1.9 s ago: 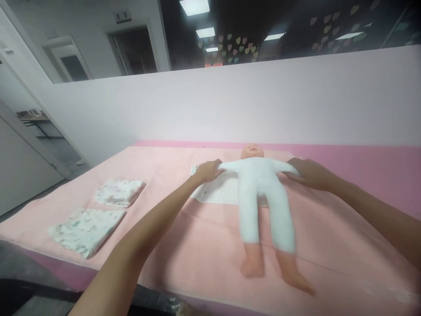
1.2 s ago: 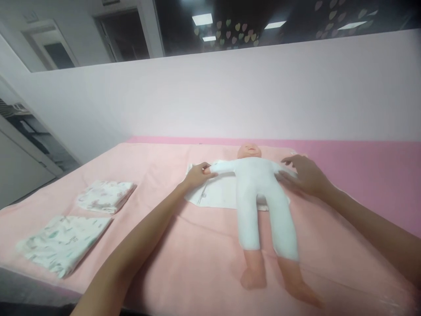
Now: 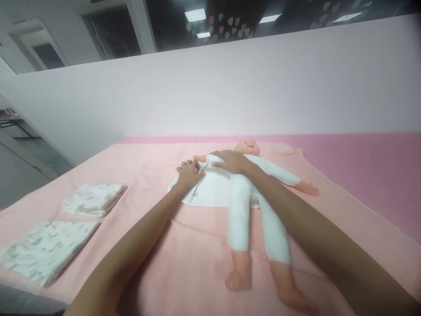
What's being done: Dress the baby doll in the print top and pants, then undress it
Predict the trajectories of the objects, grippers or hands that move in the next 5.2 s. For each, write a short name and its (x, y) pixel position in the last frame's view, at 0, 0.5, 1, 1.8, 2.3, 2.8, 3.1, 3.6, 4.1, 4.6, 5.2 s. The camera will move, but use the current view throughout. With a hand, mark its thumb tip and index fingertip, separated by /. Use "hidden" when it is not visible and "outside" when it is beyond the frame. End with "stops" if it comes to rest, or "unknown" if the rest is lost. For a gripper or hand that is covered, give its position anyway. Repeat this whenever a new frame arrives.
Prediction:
baby doll with white cloth body: (249, 180) (246, 183) (245, 183) (248, 181) (245, 180) (222, 179) (221, 180) (215, 179) (212, 177) (215, 180) (215, 183)
white open-front baby top: (214, 189) (212, 188) (209, 189) (213, 190) (210, 189) (195, 190) (247, 193) (246, 194) (242, 192) (246, 191) (246, 191)
left hand: (203, 170)/(199, 170) (195, 163)/(192, 164) (192, 160)/(190, 162) (201, 167)/(200, 168) (200, 167)/(199, 168) (197, 161)/(195, 162) (198, 162)/(196, 163) (195, 160)/(195, 159) (196, 164)/(196, 159) (221, 155)/(221, 151) (241, 169)/(240, 163)
right hand: (212, 164)/(210, 155) (210, 167)/(211, 160) (211, 169)/(212, 163) (266, 171)/(261, 160) unknown

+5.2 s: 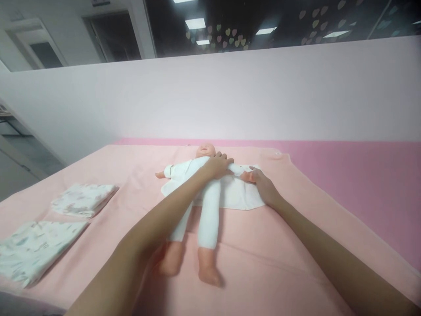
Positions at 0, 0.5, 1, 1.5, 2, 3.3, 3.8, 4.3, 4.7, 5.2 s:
white open-front baby top: (236, 193) (232, 196) (236, 197) (239, 190) (240, 189) (229, 191) (229, 184) (232, 183) stops
left hand: (232, 173)/(231, 166) (229, 162)/(232, 151) (234, 169)/(231, 163) (240, 170)/(228, 166) (240, 173)/(227, 168) (203, 164)/(210, 158) (173, 168)/(172, 169) (176, 167)/(173, 170) (172, 165)/(170, 173) (169, 164)/(171, 168)
right hand: (254, 170)/(249, 168) (231, 180)/(240, 177) (236, 176)/(243, 180) (248, 170)/(252, 172) (250, 168)/(254, 169) (215, 169)/(220, 171) (231, 179)/(236, 174) (234, 174)/(239, 170) (245, 169)/(252, 177) (242, 165)/(243, 170)

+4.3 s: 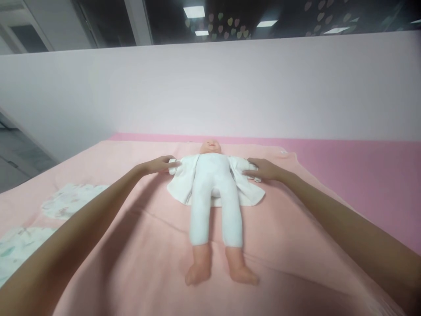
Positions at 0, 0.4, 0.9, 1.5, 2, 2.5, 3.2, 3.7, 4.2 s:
left hand: (181, 165)/(177, 168) (178, 163)/(175, 171) (174, 162)/(174, 166) (202, 152)/(197, 160) (201, 154)/(200, 159) (187, 157)/(184, 167) (175, 160)/(173, 160) (180, 185)/(174, 186) (172, 182)/(168, 187)
right hand: (244, 173)/(248, 169) (256, 168)/(261, 176) (252, 164)/(251, 169) (229, 152)/(226, 154) (221, 152)/(221, 155) (247, 159)/(251, 171) (259, 168)/(260, 164) (253, 190)/(261, 191) (244, 194)/(250, 202)

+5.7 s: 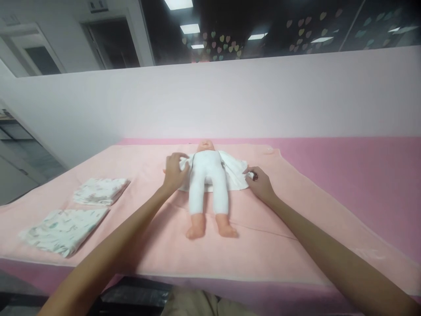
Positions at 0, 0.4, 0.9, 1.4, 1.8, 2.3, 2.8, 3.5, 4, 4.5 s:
white open-front baby top: (234, 171) (235, 174) (235, 174) (238, 175) (237, 174) (235, 174) (237, 173) (235, 181) (235, 179) (236, 174)
left hand: (187, 164)/(188, 159) (227, 152)/(229, 153) (228, 154)/(230, 152) (224, 149)/(229, 147) (204, 153)/(207, 153) (175, 170)/(177, 165) (183, 155)/(181, 158) (192, 157)/(192, 159) (178, 160)/(178, 159) (172, 169)/(167, 167)
right hand: (249, 179)/(245, 174) (244, 176)/(246, 174) (245, 175)/(249, 169) (249, 176)/(254, 170) (251, 170)/(253, 170) (242, 166)/(250, 161) (233, 156)/(236, 153) (217, 153)/(215, 153) (230, 160)/(228, 153) (249, 166)/(247, 164)

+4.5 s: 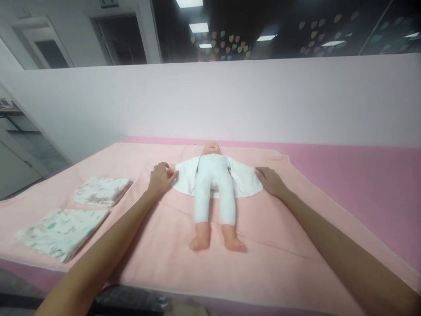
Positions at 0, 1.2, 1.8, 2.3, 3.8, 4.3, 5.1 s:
left hand: (177, 171)/(171, 169) (172, 171)/(170, 170) (179, 164)/(178, 168) (176, 163)/(177, 166) (178, 175)/(179, 167) stops
right hand: (257, 172)/(255, 169) (259, 180)/(256, 172) (255, 168)/(254, 174) (255, 167)/(251, 168) (258, 176)/(254, 172) (257, 179)/(253, 171) (256, 179)/(252, 170)

